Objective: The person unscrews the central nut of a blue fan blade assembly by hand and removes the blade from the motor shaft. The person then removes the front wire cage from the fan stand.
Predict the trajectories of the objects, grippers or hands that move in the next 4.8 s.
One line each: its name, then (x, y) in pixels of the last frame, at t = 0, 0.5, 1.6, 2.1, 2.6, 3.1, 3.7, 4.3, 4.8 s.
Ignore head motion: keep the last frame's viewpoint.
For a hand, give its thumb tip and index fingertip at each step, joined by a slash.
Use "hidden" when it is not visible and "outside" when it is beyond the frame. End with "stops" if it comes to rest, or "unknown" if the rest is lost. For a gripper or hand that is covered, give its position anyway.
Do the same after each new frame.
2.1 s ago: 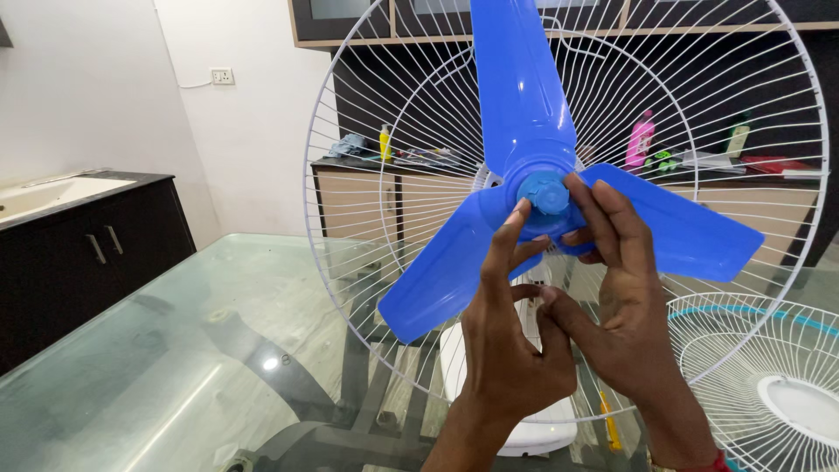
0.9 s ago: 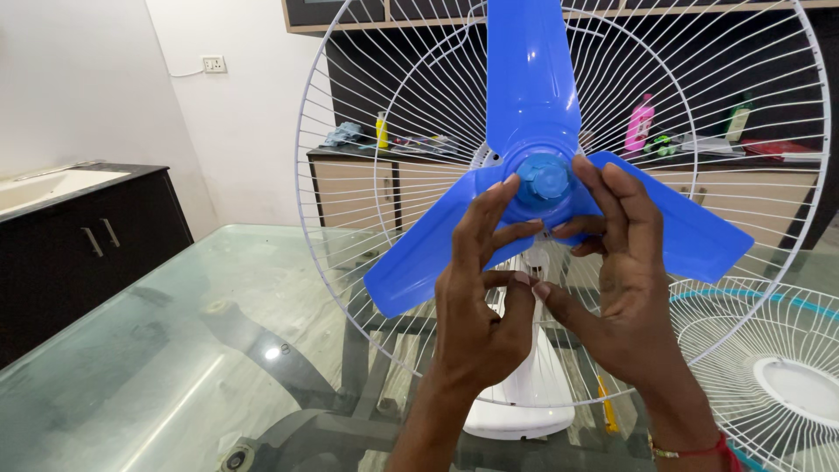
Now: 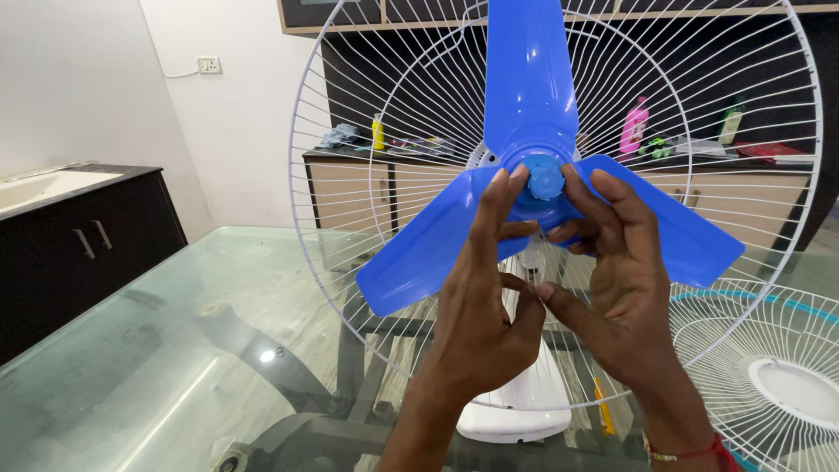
right hand: (536, 288)/(598, 178) (535, 284)/(602, 171) (537, 289)/(623, 171) (546, 282)/(626, 178) (543, 287)/(619, 173) (536, 294)/(610, 172) (531, 292)/(614, 164) (536, 289)/(612, 181) (537, 288)/(615, 170)

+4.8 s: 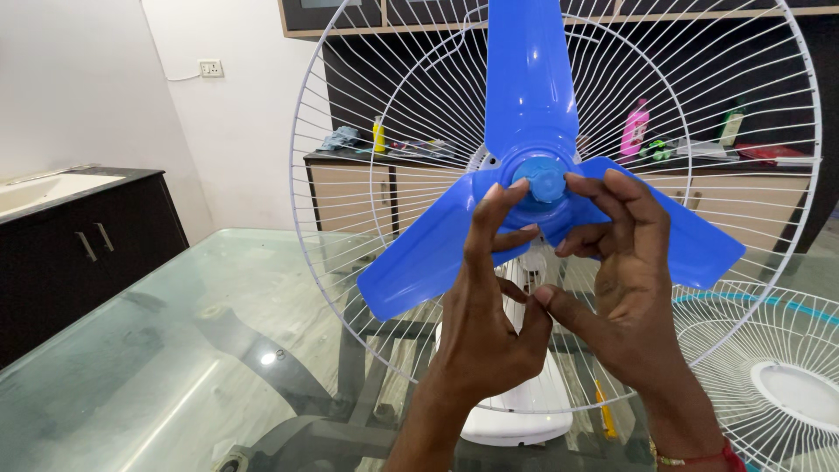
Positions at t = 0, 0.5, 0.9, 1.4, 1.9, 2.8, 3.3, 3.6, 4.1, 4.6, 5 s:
left hand: (541, 292)/(493, 190) (546, 287)/(498, 197) (545, 293)/(495, 184) (544, 289)/(502, 193) (539, 297)/(507, 180) (548, 294)/(502, 186) (538, 301)/(512, 186) (540, 291)/(505, 192) (542, 302)/(507, 188) (541, 299)/(508, 187) (542, 294)/(502, 198)

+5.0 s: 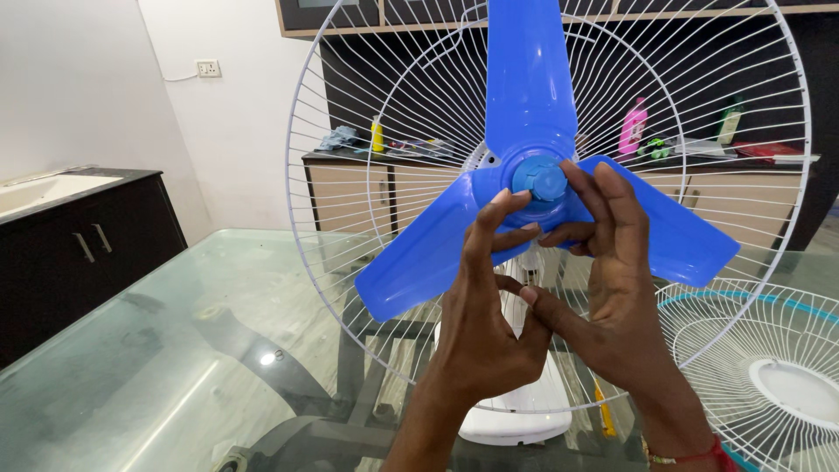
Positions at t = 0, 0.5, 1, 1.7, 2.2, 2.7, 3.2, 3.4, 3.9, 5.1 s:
left hand: (537, 294)/(496, 199) (537, 293)/(497, 201) (542, 298)/(500, 191) (537, 298)/(497, 190) (540, 301)/(497, 190) (537, 295)/(496, 180) (524, 291)/(491, 197) (532, 291)/(484, 186) stops
right hand: (524, 295)/(602, 172) (523, 294)/(610, 178) (526, 290)/(613, 182) (526, 291)/(606, 181) (530, 292)/(608, 183) (528, 292)/(605, 175) (530, 288)/(619, 157) (535, 288)/(598, 166) (548, 278)/(608, 170) (554, 273)/(606, 177)

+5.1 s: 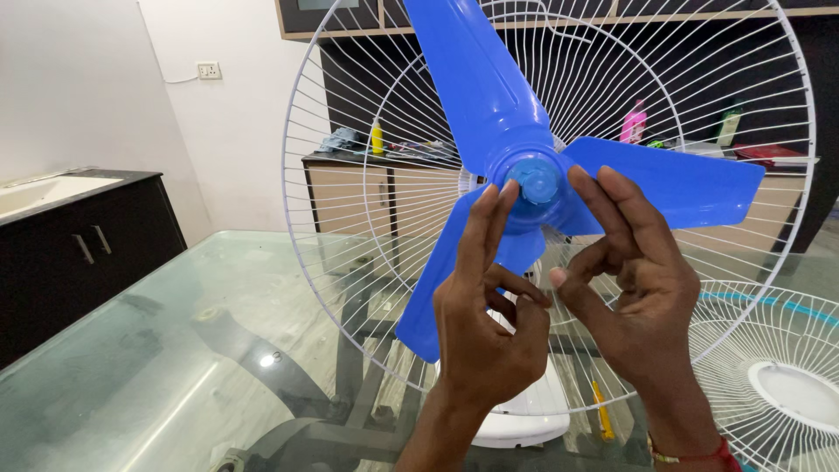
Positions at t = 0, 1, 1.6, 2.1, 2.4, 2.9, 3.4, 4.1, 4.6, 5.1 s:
left hand: (537, 289)/(481, 186) (533, 300)/(481, 181) (542, 301)/(482, 188) (535, 304)/(473, 183) (525, 288)/(467, 191) (530, 293)/(479, 192) (525, 296)/(476, 186) (534, 285)/(476, 195) (522, 297)/(472, 185) (520, 299)/(474, 185)
right hand: (555, 276)/(608, 179) (557, 270)/(590, 192) (559, 273)/(595, 189) (557, 276)/(590, 194) (549, 279)/(596, 187) (552, 276)/(596, 191) (559, 271)/(602, 195) (553, 277)/(610, 188) (554, 275)/(603, 199) (549, 277)/(596, 201)

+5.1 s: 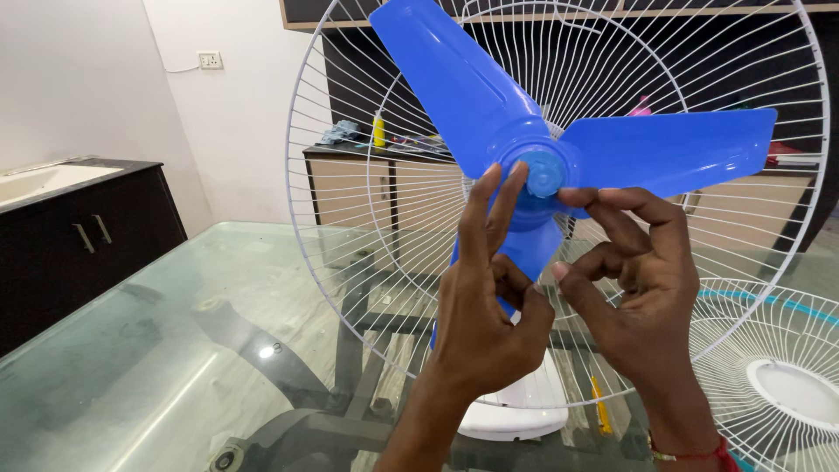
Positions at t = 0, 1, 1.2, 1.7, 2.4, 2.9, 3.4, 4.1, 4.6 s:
left hand: (527, 291)/(483, 174) (528, 274)/(472, 184) (540, 274)/(483, 188) (542, 277)/(477, 183) (519, 277)/(455, 181) (529, 284)/(471, 174) (553, 272)/(483, 180) (539, 269)/(470, 186) (533, 277)/(477, 187)
right hand: (556, 270)/(607, 192) (553, 267)/(622, 177) (552, 271)/(616, 185) (544, 276)/(619, 178) (562, 270)/(639, 168) (569, 261)/(643, 174) (558, 266)/(624, 182) (546, 271)/(625, 179) (538, 278)/(627, 169)

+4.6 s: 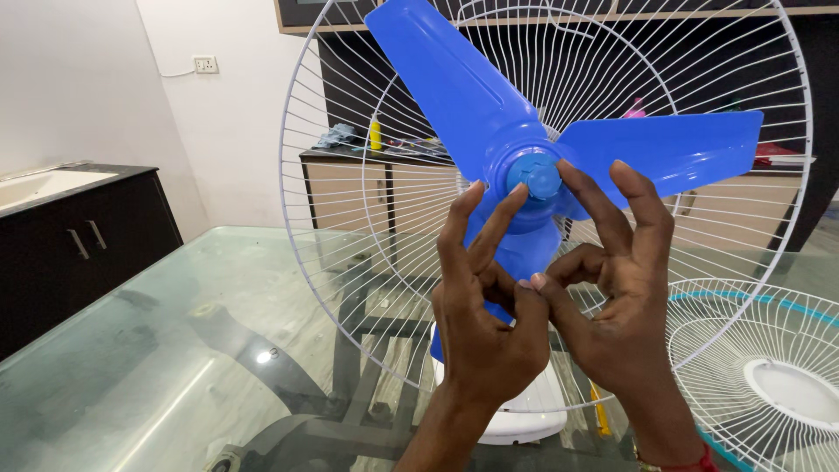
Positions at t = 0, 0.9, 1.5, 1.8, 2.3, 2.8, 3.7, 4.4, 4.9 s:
left hand: (527, 280)/(470, 190) (534, 286)/(475, 190) (526, 289)/(475, 182) (518, 280)/(464, 185) (519, 269)/(452, 185) (526, 277)/(470, 192) (532, 284)/(475, 181) (540, 289)/(481, 177) (534, 283)/(473, 186)
right hand: (533, 282)/(620, 172) (541, 281)/(618, 179) (538, 281)/(612, 183) (538, 281)/(615, 173) (550, 281)/(632, 183) (557, 274)/(644, 176) (569, 269)/(638, 181) (570, 265)/(635, 181) (565, 269)/(639, 182)

